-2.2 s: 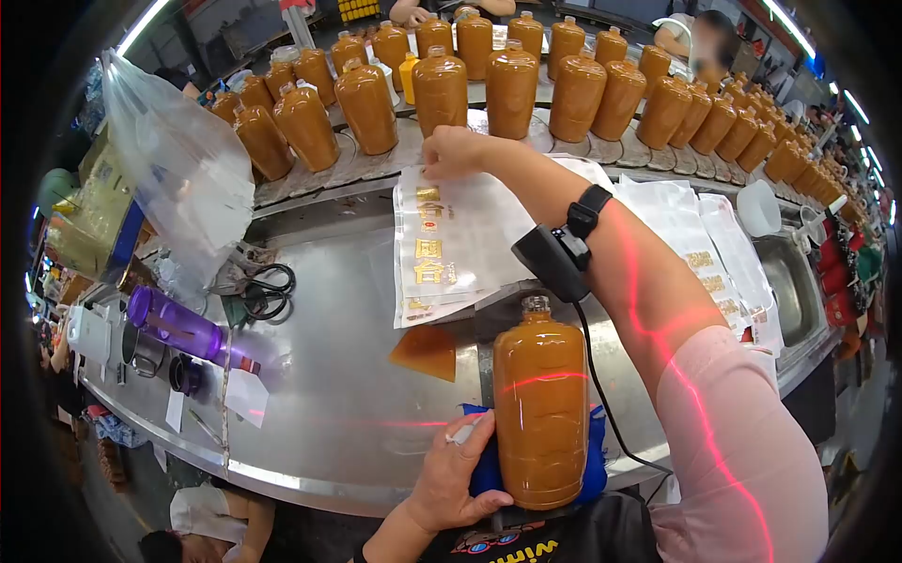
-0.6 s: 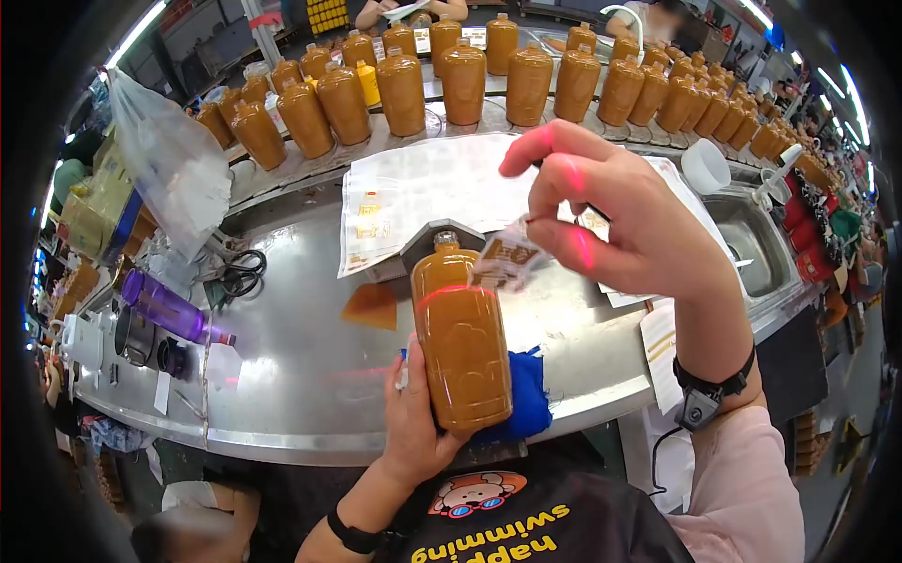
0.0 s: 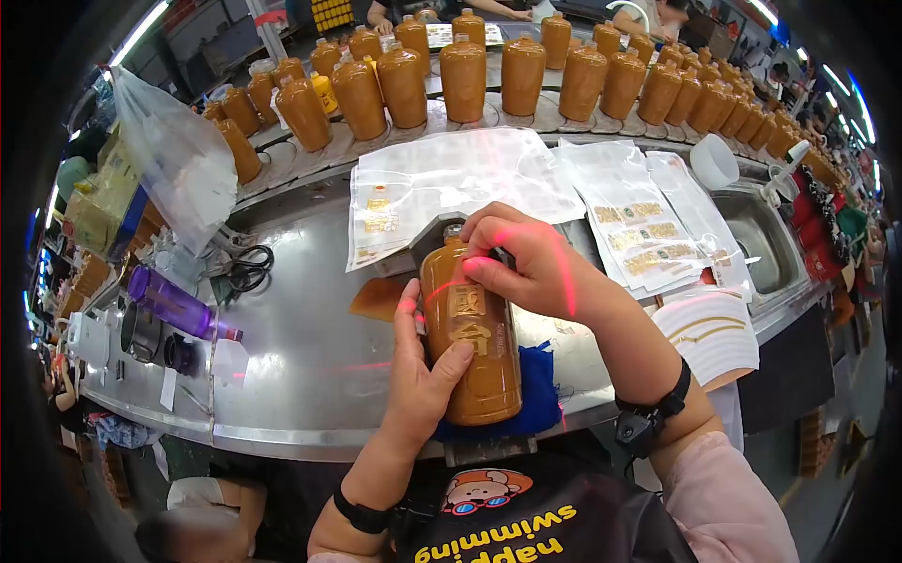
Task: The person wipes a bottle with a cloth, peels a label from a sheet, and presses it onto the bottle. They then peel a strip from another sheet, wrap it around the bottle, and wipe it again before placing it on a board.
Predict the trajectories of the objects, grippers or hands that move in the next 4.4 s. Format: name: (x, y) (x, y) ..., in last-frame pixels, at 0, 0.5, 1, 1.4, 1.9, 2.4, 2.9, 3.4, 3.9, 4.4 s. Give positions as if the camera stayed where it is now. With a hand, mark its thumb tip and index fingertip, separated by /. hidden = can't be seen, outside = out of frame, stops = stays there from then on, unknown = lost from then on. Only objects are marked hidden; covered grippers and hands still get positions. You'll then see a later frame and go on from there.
green scraper card: hidden (501, 258) (500, 259) (511, 282) (523, 309) (522, 315) (521, 316) (520, 313) (520, 283) (494, 252)
right hand: (471, 270)/(483, 261) (472, 269)/(484, 260) (471, 269)/(483, 260) (495, 253)/(487, 218) (499, 330)/(504, 255) (486, 344)/(504, 251) (484, 345)/(507, 250) (485, 346)/(505, 251) (496, 304)/(503, 239) (484, 248)/(482, 221)

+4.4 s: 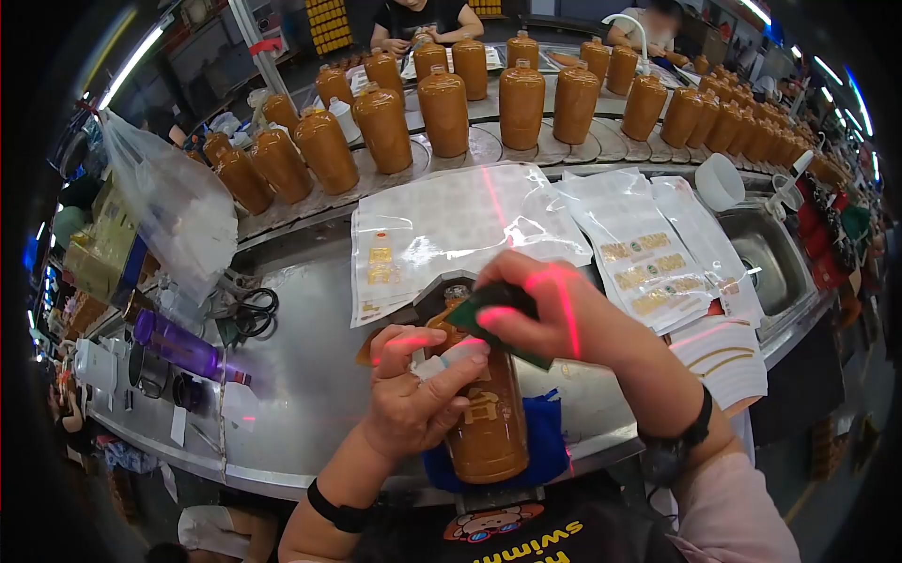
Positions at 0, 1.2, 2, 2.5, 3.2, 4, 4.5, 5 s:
brown ceramic bottle: (481, 394) (471, 387) (482, 396) (481, 396) (473, 395) (502, 375) (483, 378) (482, 423)
gold character label: (478, 387) (473, 379) (477, 382) (479, 385) (472, 377) (472, 369) (471, 364) (478, 404)
wide gold decal band with green emblem: (636, 245) (636, 245) (636, 245) (636, 245) (636, 245) (629, 215) (638, 196) (561, 466)
green scraper card: (499, 322) (493, 468) (533, 383) (533, 383) (483, 455) hidden hidden hidden
left hand: (474, 397)/(481, 357) (428, 391)/(430, 340) (474, 393)/(483, 347) (472, 392)/(485, 352) (434, 418)/(428, 364) (477, 402)/(476, 365) (503, 450)/(502, 413) (462, 471)/(475, 434)
right hand: (489, 319)/(486, 289) (499, 461)/(489, 443) (529, 368)/(529, 357) (528, 366)/(528, 355) (508, 464)/(499, 450) (641, 194)/(649, 183) (644, 178)/(651, 172) (578, 465)/(609, 439)

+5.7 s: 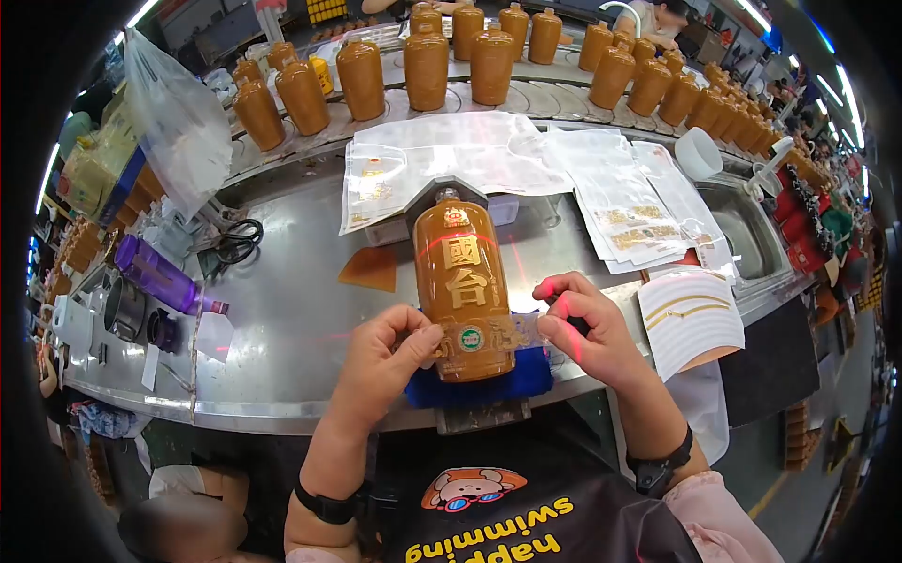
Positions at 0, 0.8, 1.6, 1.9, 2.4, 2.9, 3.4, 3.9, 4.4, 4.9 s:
gold character label: (464, 263) (464, 263) (463, 264) (462, 263) (461, 264) (486, 262) (483, 261) (487, 261) hidden hidden
green scraper card: (575, 325) (568, 321) (526, 320) (525, 321) (528, 321) hidden hidden hidden (558, 302) (515, 273)
left hand: (437, 331)/(432, 340) (439, 326)/(426, 340) (457, 348)/(413, 281) (455, 347)/(412, 280) (465, 387)/(422, 288) (424, 326)/(411, 275) (492, 380)/(475, 312) (488, 370)/(447, 300) (481, 379)/(429, 310) (444, 340)/(428, 296)
right hand: (540, 328)/(552, 331) (536, 322)/(544, 323) (499, 347)/(506, 267) (500, 353)/(505, 269) (504, 350)/(506, 268) (513, 368)/(497, 320) (512, 366)/(496, 319) (512, 366)/(498, 316) (536, 343)/(527, 299) (497, 269)/(480, 250)

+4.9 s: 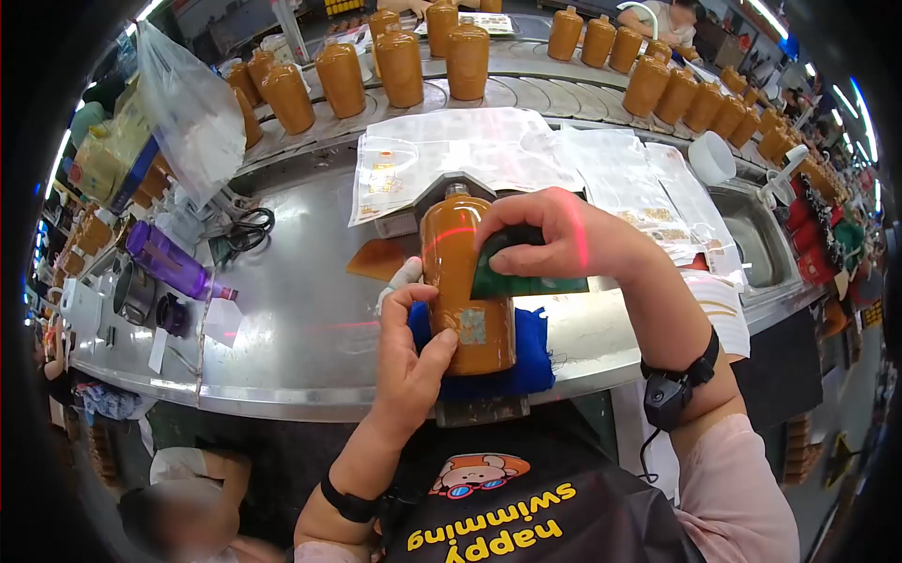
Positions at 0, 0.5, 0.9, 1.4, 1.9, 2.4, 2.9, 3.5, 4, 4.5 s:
wide gold decal band with green emblem: (471, 325) (481, 327) (479, 337) (475, 325) (474, 327) (483, 323) (478, 325) (499, 324) (470, 325) (454, 339)
green scraper card: (519, 270) (522, 269) hidden hidden hidden hidden (548, 291) (532, 325) (530, 347) (481, 311)
left hand: (446, 333)/(433, 290) (459, 328)/(453, 315) (460, 334)/(465, 322) (471, 371)/(437, 311) (440, 323)/(416, 266) (457, 310)/(423, 259) (498, 370)/(428, 277) (499, 374)/(493, 306) (488, 369)/(420, 291) (483, 367)/(426, 292)
right hand: (501, 266)/(485, 247) (518, 265)/(489, 240) (500, 325)/(481, 306) (517, 323)/(526, 317) (507, 323)/(521, 320) (517, 315)/(525, 322) (556, 290)/(558, 251) (536, 309)/(536, 294) (522, 359)/(519, 333) (481, 323)/(483, 299)

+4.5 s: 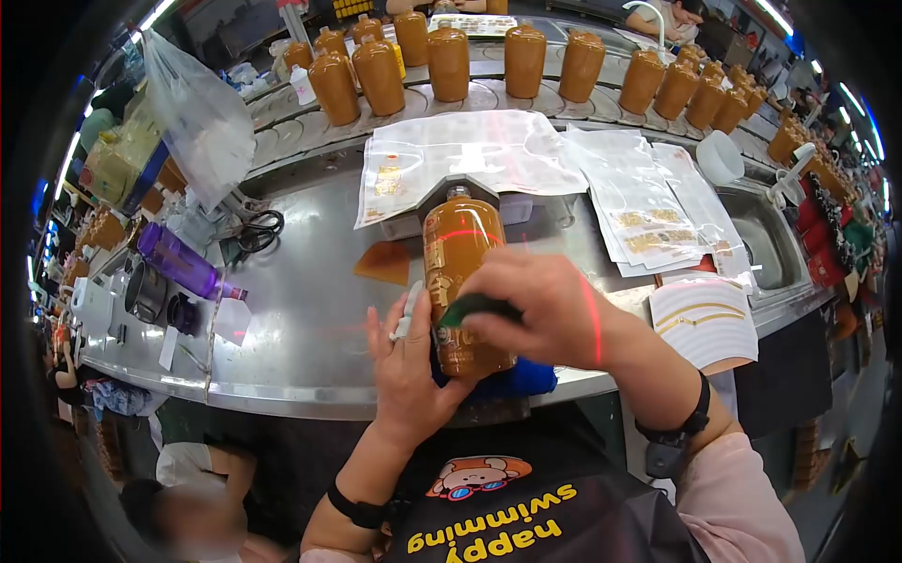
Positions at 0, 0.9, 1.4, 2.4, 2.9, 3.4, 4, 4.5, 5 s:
gold character label: (435, 263) (444, 264) (449, 265) (471, 254) (497, 258) hidden hidden (470, 261) (472, 258)
wide gold decal band with green emblem: (454, 339) (467, 325) (457, 335) (472, 327) (466, 323) (471, 326) (470, 321) (474, 329) (478, 325)
green scraper card: (476, 311) (519, 331) (549, 290) (499, 279) (498, 319) (492, 327) (488, 382) (534, 336) (535, 344)
left hand: (483, 368)/(426, 292) (483, 372)/(422, 298) (509, 403)/(503, 358) (477, 373)/(421, 301) (479, 371)/(421, 301) (482, 370)/(421, 295) (477, 371)/(421, 300) (482, 378)/(436, 314) (455, 375)/(426, 322)
right hand: (476, 323)/(479, 300) (527, 342)/(527, 319) (538, 276)/(544, 267) (492, 269)/(506, 251) (499, 332)/(496, 308) (502, 340)/(499, 319) (489, 396)/(486, 374) (534, 318)/(537, 316) (534, 326)/(535, 324)

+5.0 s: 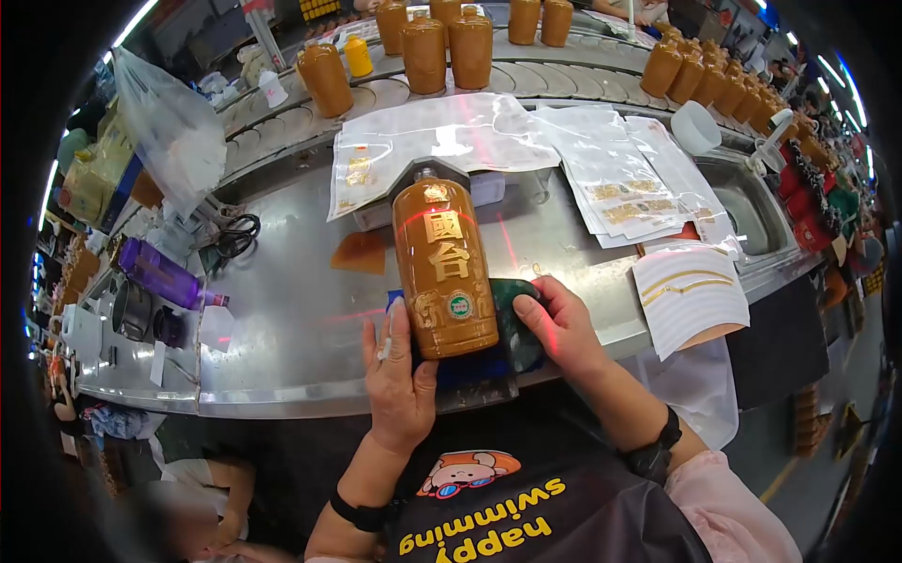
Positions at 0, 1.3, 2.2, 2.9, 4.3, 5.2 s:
brown ceramic bottle: (443, 266) (463, 269) (444, 269) stops
gold character label: (444, 238) (463, 235) hidden hidden hidden hidden
thin gold strip: (686, 286) (681, 294) (517, 346) (468, 346) (475, 343) (474, 342)
left hand: (436, 359)/(402, 306) (451, 348)/(412, 294) (467, 386)/(424, 305) (436, 347)/(413, 333) (452, 341)/(413, 309) (449, 338)/(410, 306)
right hand: (514, 302)/(516, 301) (672, 307)/(674, 290) (546, 364)/(550, 351) (493, 349)/(505, 339) (497, 343)/(507, 337) unknown

